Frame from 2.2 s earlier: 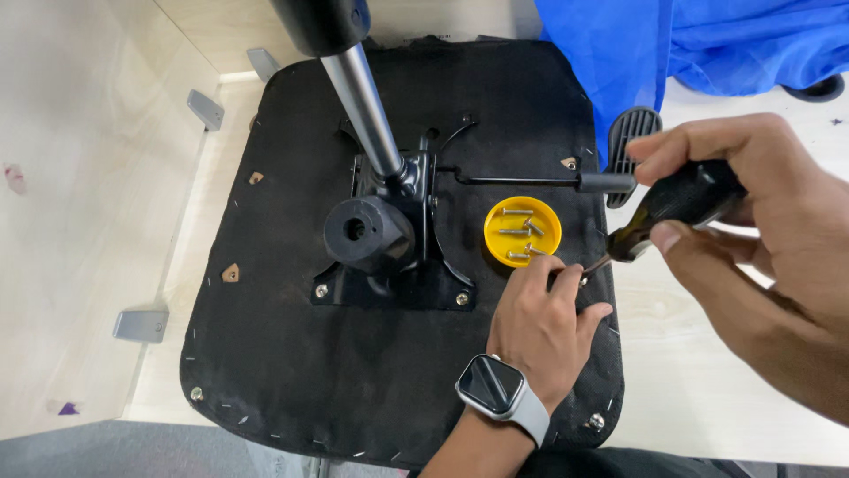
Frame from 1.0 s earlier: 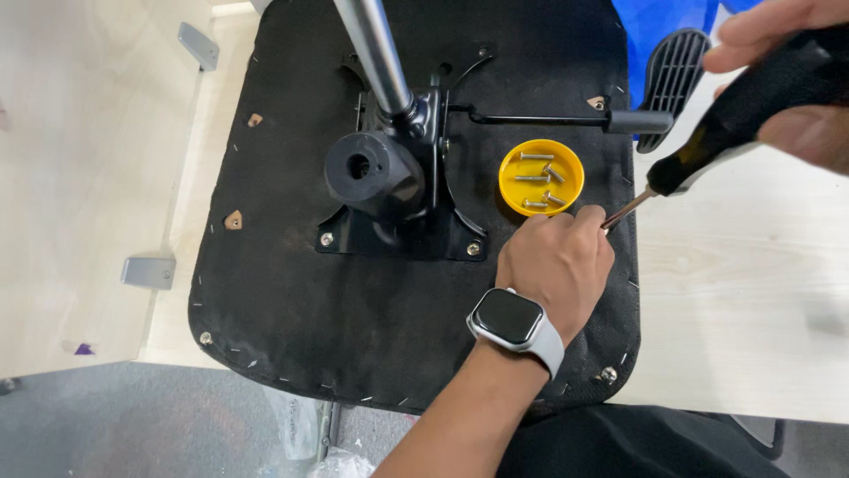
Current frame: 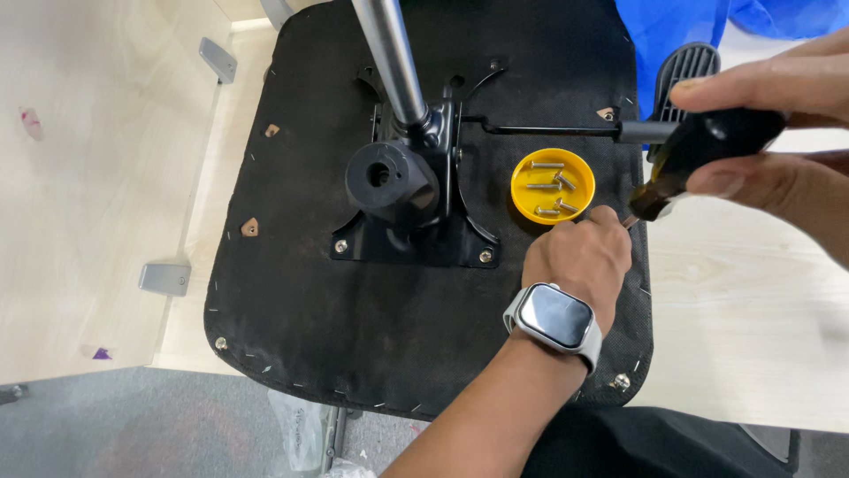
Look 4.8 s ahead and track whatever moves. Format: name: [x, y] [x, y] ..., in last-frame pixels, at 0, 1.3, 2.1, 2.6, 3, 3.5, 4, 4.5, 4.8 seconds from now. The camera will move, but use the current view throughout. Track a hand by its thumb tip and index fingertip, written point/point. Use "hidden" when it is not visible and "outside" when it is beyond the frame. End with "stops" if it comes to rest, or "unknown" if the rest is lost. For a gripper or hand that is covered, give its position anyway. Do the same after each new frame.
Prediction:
black and yellow screwdriver: [687, 159] [726, 137] [713, 156] [720, 150] [728, 161] [715, 149] [694, 166] [702, 168] [686, 160]
left hand: [605, 251]/[591, 235] [632, 254]/[600, 214] [624, 250]/[599, 215] [626, 257]/[598, 215] [628, 257]/[597, 214] [641, 269]/[591, 218] [644, 274]/[582, 219] stops
right hand: [688, 187]/[680, 123] [748, 139]/[743, 83] [734, 180]/[735, 128] [721, 145]/[699, 92] [744, 177]/[751, 147] [765, 144]/[754, 85] [735, 172]/[741, 109] [696, 185]/[717, 107] [723, 176]/[696, 111]

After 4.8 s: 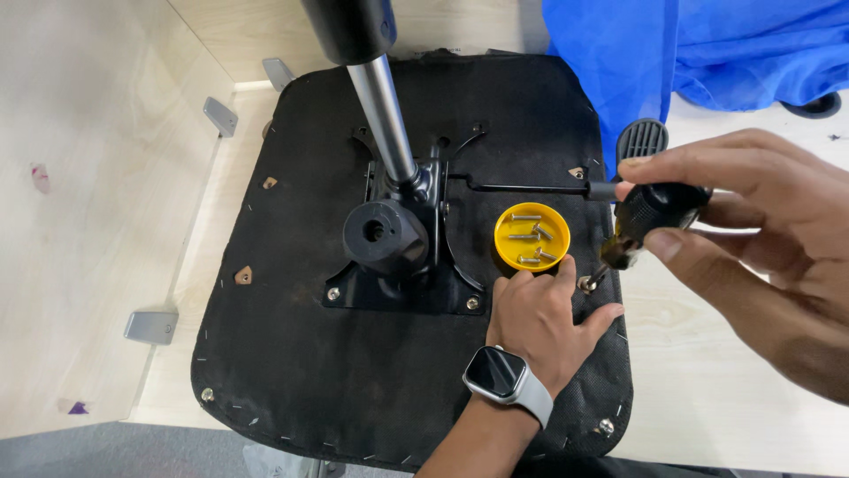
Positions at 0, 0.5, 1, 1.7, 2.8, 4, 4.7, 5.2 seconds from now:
black and yellow screwdriver: [642, 223] [638, 221] [630, 220] [652, 206] [668, 213] [657, 207] [641, 235] [668, 226]
left hand: [620, 315]/[563, 263] [619, 317]/[562, 265] [622, 317]/[566, 263] [619, 322]/[563, 266] [603, 298]/[576, 267] [599, 296]/[582, 269] [596, 294]/[589, 273] [596, 296]/[587, 280]
right hand: [673, 237]/[646, 183] [636, 229]/[628, 198] [673, 223]/[630, 184] [655, 206]/[647, 149] [710, 203]/[684, 169] [664, 215]/[679, 157] [646, 255]/[653, 188] [650, 235]/[671, 170]

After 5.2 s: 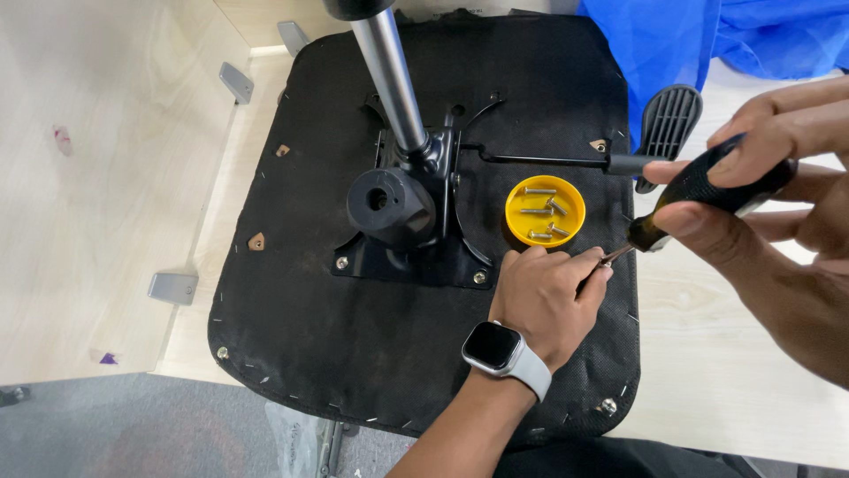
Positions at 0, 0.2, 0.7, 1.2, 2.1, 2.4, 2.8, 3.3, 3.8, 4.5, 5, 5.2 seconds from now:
black and yellow screwdriver: [690, 197] [671, 183] [679, 202] [693, 196] [681, 197] [670, 191] [688, 195] [684, 192] [668, 187] [671, 183] [684, 189] [676, 195]
left hand: [610, 274]/[602, 256] [610, 272]/[602, 254] [608, 270]/[600, 251] [608, 272]/[600, 251] [609, 275]/[594, 249] [611, 275]/[598, 249] [611, 272]/[600, 249] [609, 271]/[600, 252] [609, 272]/[599, 248] [621, 281]/[587, 243] stops
right hand: [669, 207]/[698, 133] [682, 195]/[698, 141] [663, 212]/[678, 165] [720, 205]/[708, 144] [669, 208]/[678, 159] [692, 203]/[694, 135] [662, 210]/[667, 167] [706, 202]/[707, 141] [671, 205]/[693, 131] [677, 199]/[684, 135] [678, 211]/[694, 139] [682, 227]/[686, 146]

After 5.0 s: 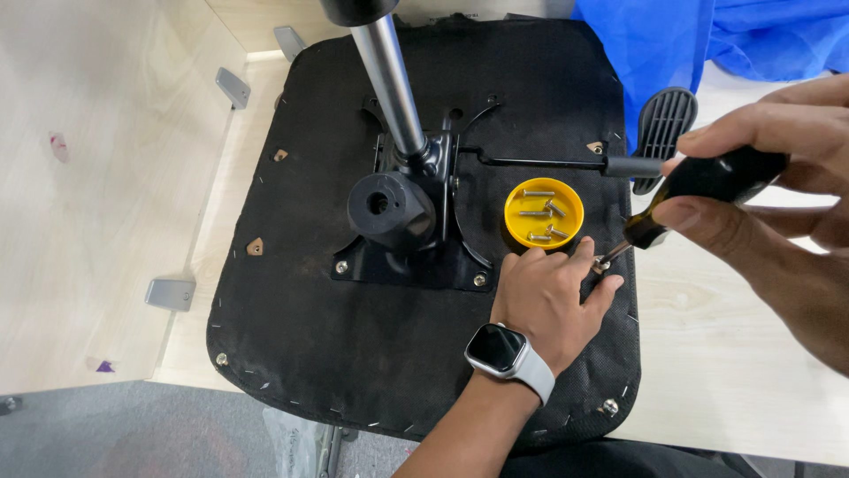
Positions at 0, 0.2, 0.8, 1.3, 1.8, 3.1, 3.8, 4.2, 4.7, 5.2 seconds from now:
black and yellow screwdriver: [683, 190] [675, 195] [675, 201] [691, 194] [681, 188] [710, 193] [733, 183] [730, 178] [733, 164] [717, 187]
silver screw: [602, 264] [601, 265] [601, 263] [607, 255] [621, 253] hidden hidden [632, 247] [627, 246] [623, 246]
left hand: [619, 286]/[585, 246] [620, 283]/[586, 245] [616, 280]/[586, 243] [611, 271]/[596, 243] [608, 267]/[597, 257] [604, 274]/[586, 288] [610, 272]/[596, 270] [614, 270]/[604, 244] stops
right hand: [677, 211]/[693, 140] [682, 227]/[685, 148] [667, 224]/[672, 155] [717, 214]/[715, 154] [657, 215]/[652, 135] [649, 230]/[687, 156] [669, 216]/[709, 143] [727, 220]/[713, 133] [726, 197]/[741, 106] [681, 218]/[699, 157]

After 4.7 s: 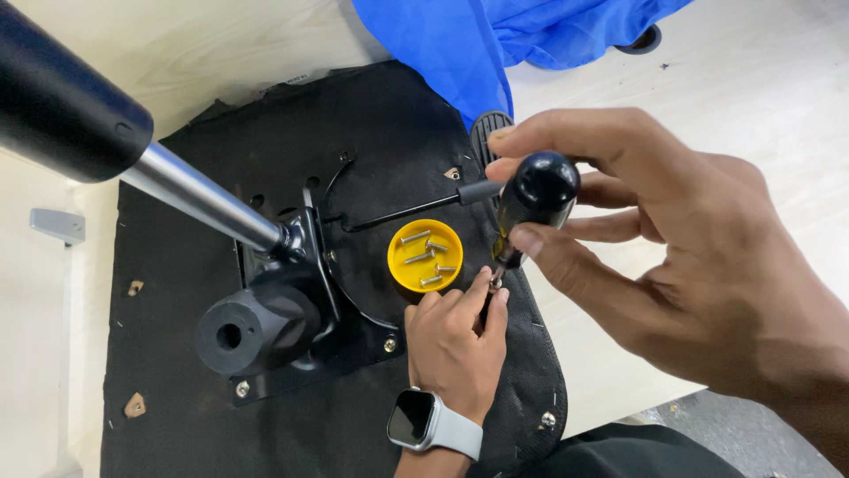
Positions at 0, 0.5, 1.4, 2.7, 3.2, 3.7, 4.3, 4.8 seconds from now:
black and yellow screwdriver: [527, 212] [522, 236] [519, 235] [523, 237] [528, 236] [538, 243] [532, 234] [516, 239]
right hand: [535, 241]/[510, 160] [507, 270]/[496, 214] [552, 255]/[503, 188] [537, 275]/[515, 210] [543, 266]/[511, 209] [514, 279]/[499, 222] [556, 256]/[515, 198] [515, 271]/[488, 189]

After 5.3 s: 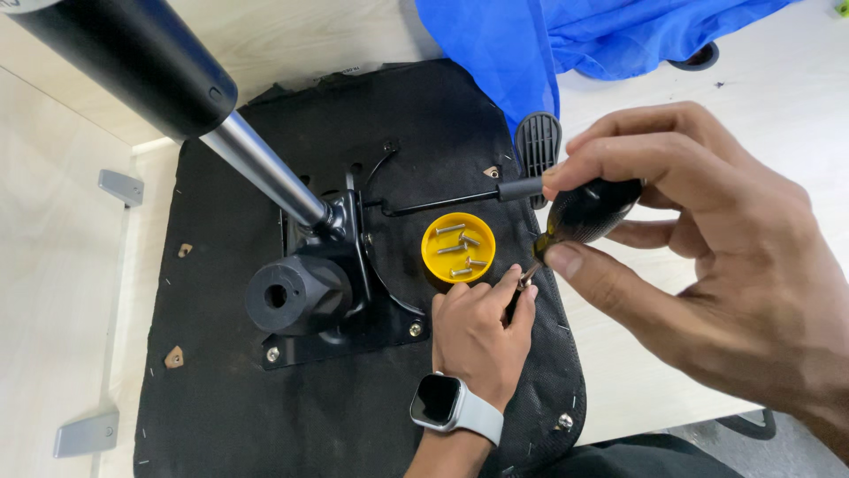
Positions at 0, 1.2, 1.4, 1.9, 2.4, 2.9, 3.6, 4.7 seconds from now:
black and yellow screwdriver: [574, 219] [554, 222] [555, 224] [556, 241] [574, 229] [556, 233] [548, 234] [541, 241]
right hand: [574, 249]/[563, 183] [557, 248]/[531, 172] [572, 239]/[544, 179] [557, 271]/[544, 217] [593, 245]/[584, 185] [570, 254]/[544, 183] [570, 254]/[540, 191] [553, 254]/[535, 189]

